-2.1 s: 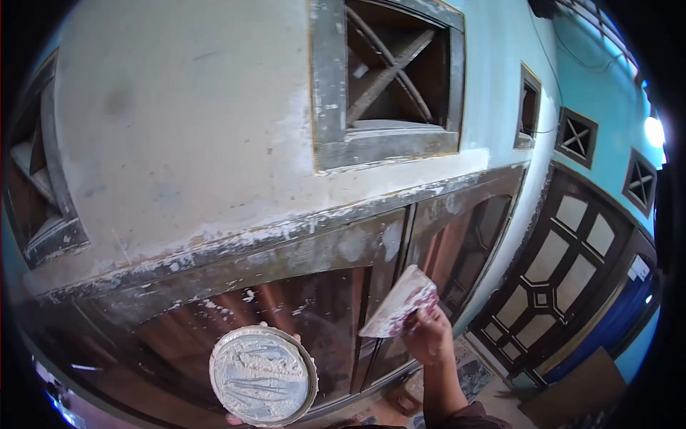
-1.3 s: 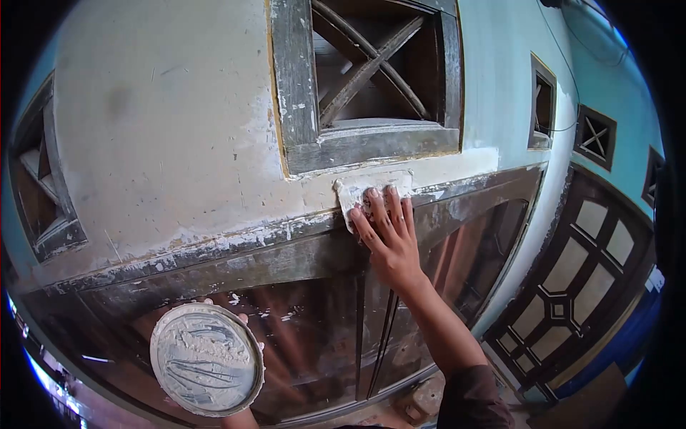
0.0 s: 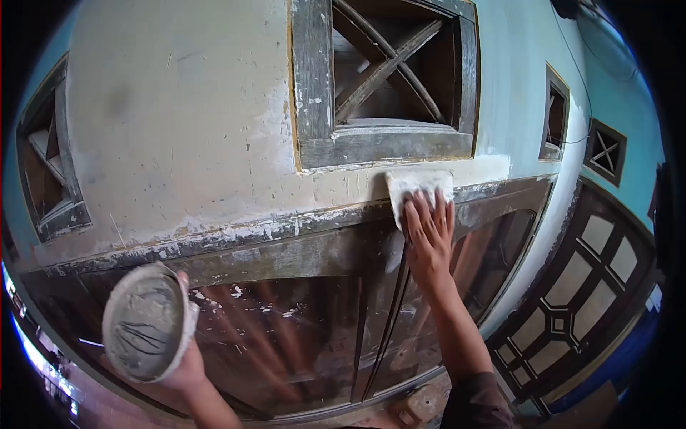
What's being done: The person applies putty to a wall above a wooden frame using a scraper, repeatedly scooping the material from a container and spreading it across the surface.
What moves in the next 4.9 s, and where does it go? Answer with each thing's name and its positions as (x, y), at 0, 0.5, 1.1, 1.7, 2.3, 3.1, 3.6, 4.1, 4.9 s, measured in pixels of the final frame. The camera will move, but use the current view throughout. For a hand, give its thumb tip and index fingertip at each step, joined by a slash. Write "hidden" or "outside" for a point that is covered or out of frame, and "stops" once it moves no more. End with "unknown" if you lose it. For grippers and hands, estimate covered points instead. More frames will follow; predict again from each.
round putty-covered lid: (148, 323) (140, 319) (149, 323) hidden hidden (171, 334) (173, 329) (159, 340) (161, 343)
red plastic putty scraper: (420, 197) (419, 192) (419, 224) (385, 221) (393, 233) (412, 231) (452, 229) (401, 218) (409, 201)
left hand: (114, 357)/(127, 288) (96, 358)/(112, 290) (105, 359)/(127, 278) unknown
right hand: (413, 230)/(406, 205) (414, 227)/(405, 200) (443, 237)/(438, 223) (398, 232)/(396, 229) (408, 243)/(404, 237) (427, 240)/(423, 232) (435, 254)/(454, 231) (391, 241)/(394, 218) (406, 234)/(398, 205)

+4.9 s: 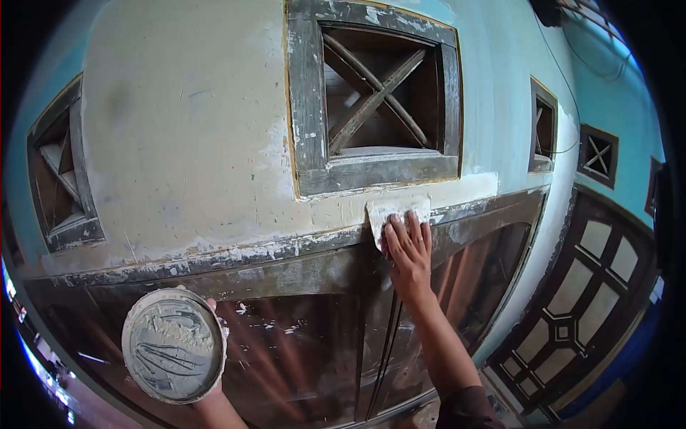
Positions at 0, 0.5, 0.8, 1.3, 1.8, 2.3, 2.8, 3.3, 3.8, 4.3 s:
round putty-covered lid: (174, 345) (183, 345) (185, 341) (188, 345) (188, 338) (181, 345) (184, 347) (248, 350) (260, 348) (237, 360)
red plastic putty scraper: (399, 222) (401, 224) (405, 217) (397, 215) (401, 220) (403, 230) (403, 242) (407, 263) (347, 355) (321, 341)
left hand: (133, 373)/(148, 302) (136, 365)/(165, 295) (137, 369)/(164, 296) (136, 381)/(158, 295) (136, 368)/(164, 291) (143, 367)/(161, 298) (151, 348)/(173, 299) (191, 368)/(242, 303) (216, 374)/(262, 304) (201, 392)/(246, 309)
right hand: (398, 253)/(388, 226) (397, 252)/(388, 227) (401, 248)/(397, 224) (398, 248)/(389, 221) (401, 251)/(393, 228) (399, 257)/(393, 234) (395, 263)/(397, 244) (415, 283)/(408, 261) (364, 337)/(357, 325) (331, 339)/(335, 321)

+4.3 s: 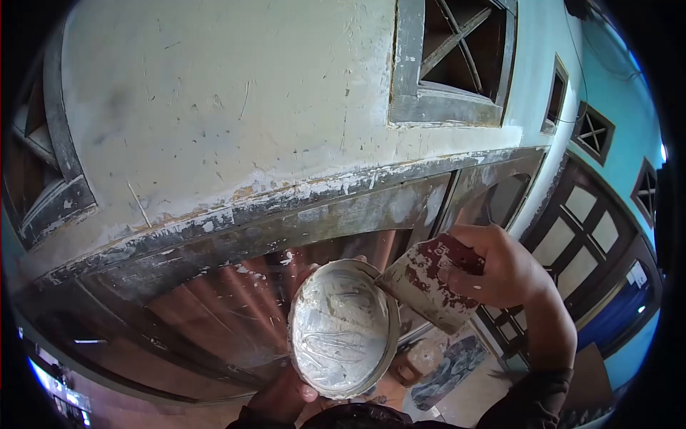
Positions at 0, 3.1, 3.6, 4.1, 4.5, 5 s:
round putty-covered lid: (343, 329) hidden hidden (416, 286) (390, 299) (375, 293)
red plastic putty scraper: (433, 282) (440, 283) (477, 243) (486, 218) (489, 170) (461, 165)
right hand: (448, 278)/(444, 259) (459, 269)/(444, 258) (496, 227)/(480, 218) (503, 215)/(493, 206) (475, 189)/(484, 173) (448, 186)/(451, 169)

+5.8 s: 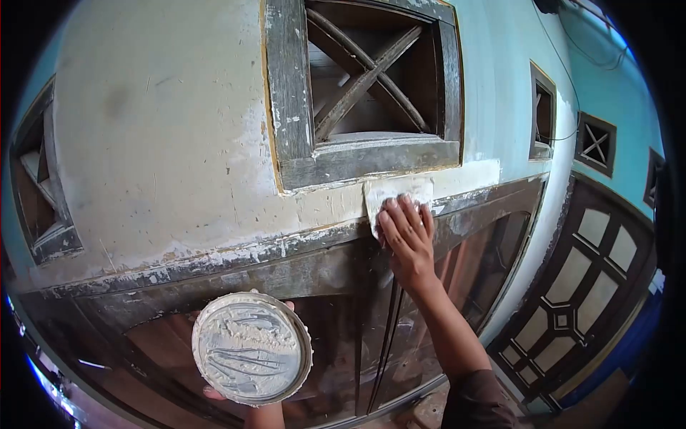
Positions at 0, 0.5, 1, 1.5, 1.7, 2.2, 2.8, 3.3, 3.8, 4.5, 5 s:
round putty-covered lid: (255, 352) (251, 350) (217, 346) (137, 337) (140, 340) (130, 343) (127, 347) (129, 348) (128, 351) hidden hidden
red plastic putty scraper: (399, 205) (405, 208) (401, 214) (397, 221) (408, 221) (405, 213) (391, 207) (390, 205) (390, 212) (399, 216) (379, 214)
right hand: (392, 237)/(382, 212) (399, 239)/(389, 217) (397, 244)/(384, 224) (394, 254)/(381, 232) (398, 248)/(392, 233) (393, 243)/(390, 226) (389, 243)/(376, 220) (390, 239)/(375, 218) (386, 245)/(374, 225) (383, 245)/(381, 228) (375, 246)/(366, 225)

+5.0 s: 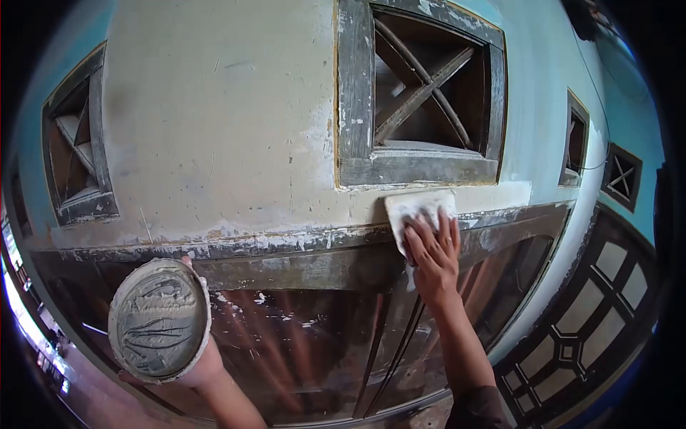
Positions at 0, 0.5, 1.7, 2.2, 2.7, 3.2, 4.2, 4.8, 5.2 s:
round putty-covered lid: hidden (165, 320) hidden hidden (249, 341) hidden hidden hidden (284, 328)
red plastic putty scraper: (421, 220) (416, 219) (411, 242) (428, 246) (413, 278) (354, 370) (324, 381) (366, 370) (476, 285)
right hand: (413, 249)/(409, 228) (408, 251)/(402, 229) (400, 269)/(394, 254) (410, 265)/(414, 252) (420, 293)/(414, 276) (365, 360)/(367, 345) (330, 369)/(333, 358) (381, 363)/(382, 348) (479, 299)/(487, 284)

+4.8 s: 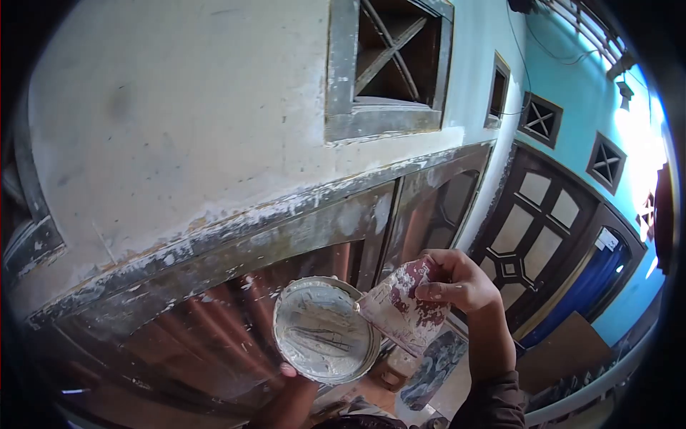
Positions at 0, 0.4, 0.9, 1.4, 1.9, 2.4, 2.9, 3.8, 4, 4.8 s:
round putty-covered lid: hidden (318, 298) (315, 295) (307, 299) (302, 298) (308, 291) (311, 296) (319, 306) (313, 311) (237, 334)
red plastic putty scraper: (406, 305) (448, 214) (424, 169) (427, 170) (420, 168) (424, 152) (415, 169) (410, 166) (426, 170) (411, 174)
right hand: (418, 292)/(410, 280) (454, 224)/(458, 212) (421, 187)/(416, 170) (418, 187)/(418, 174) (412, 186)/(408, 168) (414, 174)/(413, 150) (404, 188)/(403, 170) (400, 186)/(401, 168) (416, 188)/(417, 171) (403, 195)/(402, 178)

